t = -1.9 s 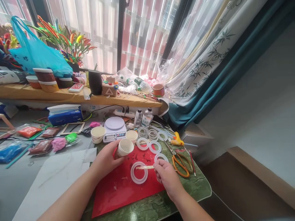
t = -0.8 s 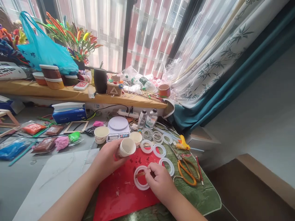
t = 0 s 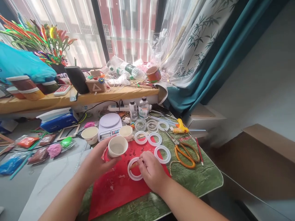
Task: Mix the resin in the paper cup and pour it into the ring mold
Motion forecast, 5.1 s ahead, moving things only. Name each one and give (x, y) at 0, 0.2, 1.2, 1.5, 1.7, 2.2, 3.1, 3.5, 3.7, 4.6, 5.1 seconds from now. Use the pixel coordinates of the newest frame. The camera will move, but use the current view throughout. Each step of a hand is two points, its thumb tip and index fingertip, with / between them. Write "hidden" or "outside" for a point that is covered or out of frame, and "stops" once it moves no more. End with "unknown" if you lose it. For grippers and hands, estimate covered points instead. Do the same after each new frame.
white paper cup: (117, 147) (118, 154) (115, 168) (113, 168) (112, 168) (110, 167) (110, 165) (110, 164) (109, 164) (107, 165) (108, 168)
wooden stir stick: (136, 165) (135, 167) (136, 166) (135, 165) (135, 166) (128, 165) stops
left hand: (119, 155)/(117, 138) (118, 162)/(117, 142) (114, 175)/(112, 159) (110, 177)/(111, 161) (109, 175)/(109, 160) (109, 175)/(108, 159) (108, 173)/(109, 158) (108, 172)/(108, 157) (107, 172)/(106, 157) (105, 173)/(106, 157) (102, 176)/(106, 160)
right hand: (139, 160)/(142, 167) (139, 163)/(142, 170) (144, 166)/(147, 173) (143, 166)/(142, 170) (141, 166)/(143, 172) (132, 164)/(140, 167) (136, 164)/(138, 169) (137, 163)/(140, 169) (133, 163)/(137, 166) (136, 166)/(139, 171) (133, 166)/(137, 170)

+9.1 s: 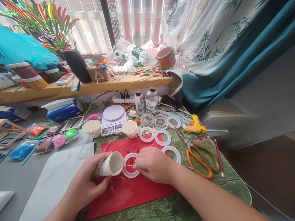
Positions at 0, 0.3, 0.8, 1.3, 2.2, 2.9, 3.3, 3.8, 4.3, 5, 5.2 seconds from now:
white paper cup: (111, 165) (111, 165) (111, 165) (111, 165) (111, 165) (111, 166) (111, 169) stops

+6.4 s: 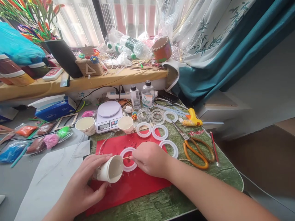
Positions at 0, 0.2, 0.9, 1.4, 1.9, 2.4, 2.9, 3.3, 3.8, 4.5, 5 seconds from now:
white paper cup: (110, 169) (110, 169) (107, 167) (107, 165) stops
left hand: (105, 176)/(110, 159) (104, 177)/(110, 159) (103, 174)/(107, 157) (100, 171)/(104, 155) (100, 169)/(104, 153) (100, 169)/(105, 153) (100, 169)/(105, 153) (100, 169)/(103, 153) stops

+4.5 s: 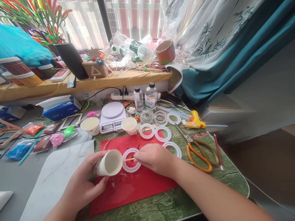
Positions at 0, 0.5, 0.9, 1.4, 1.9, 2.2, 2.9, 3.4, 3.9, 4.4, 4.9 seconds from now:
white paper cup: (110, 163) (110, 163) (109, 163) (109, 162) (107, 158) (115, 156) (121, 154) (125, 156) stops
wooden stir stick: (130, 159) (131, 159) (131, 158) (137, 145) (137, 140) (144, 146) (144, 145) (143, 149) (145, 148) (144, 149) (145, 150)
left hand: (103, 169)/(106, 154) (104, 169)/(106, 154) (103, 169)/(106, 154) (103, 169)/(103, 154) (103, 169)/(100, 151) (114, 165)/(109, 147) (118, 163)/(119, 146) (120, 164)/(122, 148) stops
right hand: (136, 161)/(139, 163) (138, 161)/(136, 163) (137, 160)/(137, 161) (142, 144)/(142, 147) (147, 133)/(148, 140) (150, 141)/(153, 147) (149, 140)/(152, 147) (149, 143)/(152, 149) (150, 144)/(155, 150) stops

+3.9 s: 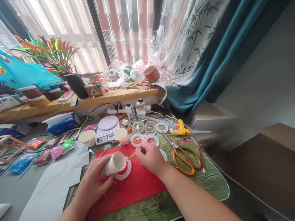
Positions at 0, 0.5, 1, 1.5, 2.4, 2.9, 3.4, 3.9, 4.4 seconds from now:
white paper cup: (115, 164) (115, 164) (117, 163) (118, 163) (118, 163) (116, 160) (111, 158) (105, 160) (106, 162)
left hand: (111, 171)/(112, 156) (112, 171)/(112, 157) (113, 171)/(113, 157) (114, 170)/(115, 158) (115, 170)/(115, 157) (114, 168)/(111, 154) (110, 165)/(106, 153) (103, 168)/(98, 154) (103, 169)/(100, 156)

